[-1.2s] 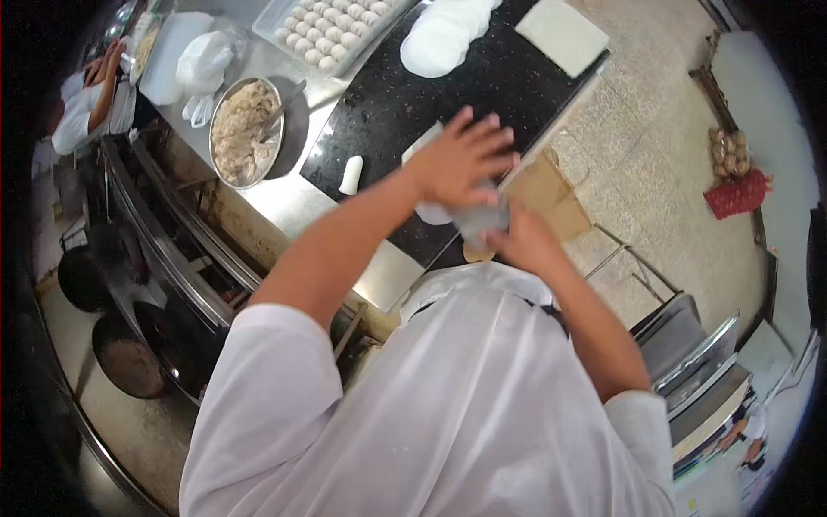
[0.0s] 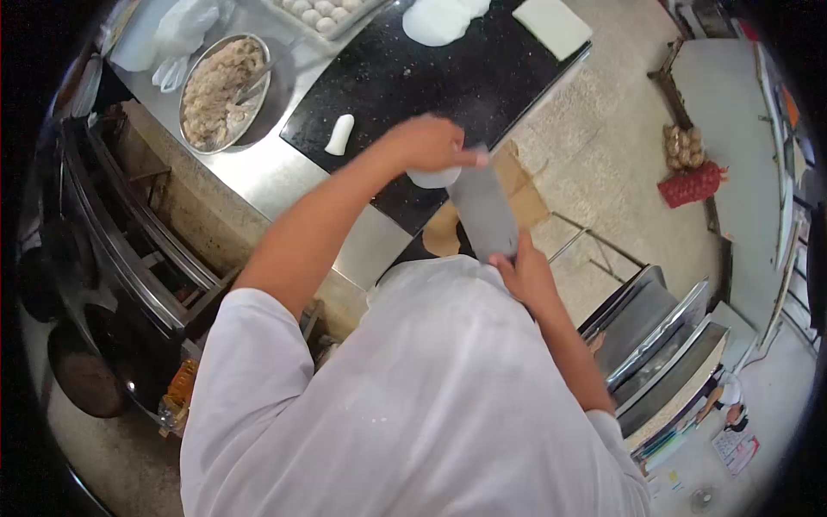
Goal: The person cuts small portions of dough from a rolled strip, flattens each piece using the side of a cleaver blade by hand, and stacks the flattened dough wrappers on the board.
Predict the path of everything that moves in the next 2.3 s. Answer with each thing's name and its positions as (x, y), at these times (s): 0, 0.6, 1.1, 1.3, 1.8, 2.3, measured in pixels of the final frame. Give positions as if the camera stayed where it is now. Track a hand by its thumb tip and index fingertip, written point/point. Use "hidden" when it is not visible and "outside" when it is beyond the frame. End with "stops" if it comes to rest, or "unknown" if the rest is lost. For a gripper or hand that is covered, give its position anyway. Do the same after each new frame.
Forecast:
steel cleaver with black handle: (486, 217) (449, 195) (573, 72) (560, 46) (364, 171) (497, 174)
thin round dough wrapper: (434, 173) (424, 178) (419, 27) stops
left hand: (473, 151)/(454, 136) (429, 153)/(429, 133) (358, 40)/(338, 29) (338, 132)/(310, 130) (339, 159)/(329, 152) (423, 189)/(411, 172)
right hand: (495, 254)/(515, 233) (470, 214)/(476, 196) (593, 111)/(591, 118) (563, 69)/(561, 78) (422, 203)/(425, 196) (530, 214)/(536, 211)

